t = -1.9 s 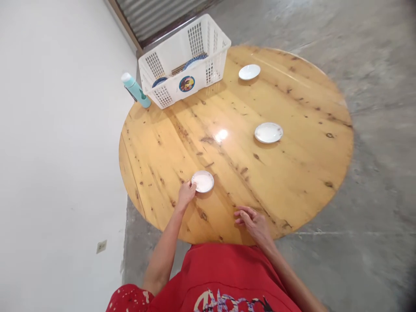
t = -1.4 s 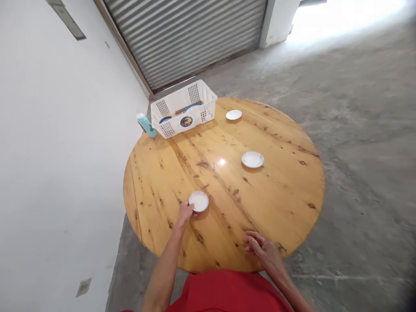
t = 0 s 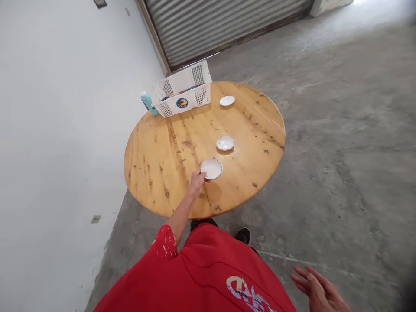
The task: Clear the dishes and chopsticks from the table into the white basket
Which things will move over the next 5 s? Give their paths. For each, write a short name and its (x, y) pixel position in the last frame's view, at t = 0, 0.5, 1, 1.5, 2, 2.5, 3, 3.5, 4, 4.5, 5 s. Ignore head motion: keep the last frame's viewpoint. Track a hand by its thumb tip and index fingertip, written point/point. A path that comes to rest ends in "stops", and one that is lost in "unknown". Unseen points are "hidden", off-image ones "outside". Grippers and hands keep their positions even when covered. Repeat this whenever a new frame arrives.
small white saucer: (211, 169) (221, 145) (223, 144) (226, 144) (226, 144) (224, 148) (230, 145) (234, 145) (233, 141) (233, 105) (231, 97)
left hand: (206, 173)/(209, 174) (217, 149)/(219, 150) (219, 149)/(220, 149) (221, 147)/(223, 146) (222, 146)/(223, 150) (223, 151)/(222, 152) (232, 147)/(228, 149) (235, 146)/(231, 148) (237, 140)/(234, 143) (235, 108)/(230, 111) (233, 99)/(230, 105)

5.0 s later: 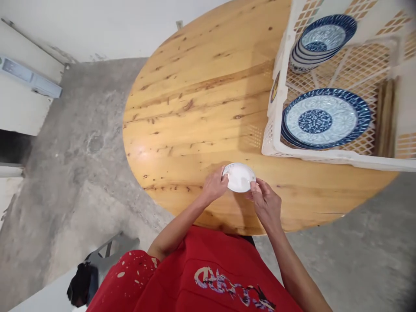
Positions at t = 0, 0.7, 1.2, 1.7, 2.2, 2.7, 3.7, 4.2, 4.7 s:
small white saucer: (239, 177) (241, 178) (238, 177) (239, 194) (264, 210) outside (375, 38) (365, 42) hidden
left hand: (226, 175)/(229, 170) (229, 176)/(227, 170) (226, 173)/(224, 170) (231, 186)/(228, 185) (253, 203)/(248, 191) (263, 195)/(268, 184) (253, 181)/(247, 183) (242, 185)/(237, 185) (243, 188)/(239, 188)
right hand: (251, 182)/(249, 180) (248, 185)/(248, 181) (248, 176)/(245, 175) (247, 191)/(245, 192) (272, 210)/(256, 192) outside/(413, 142) (367, 48)/(375, 43) (367, 48)/(374, 43) unknown

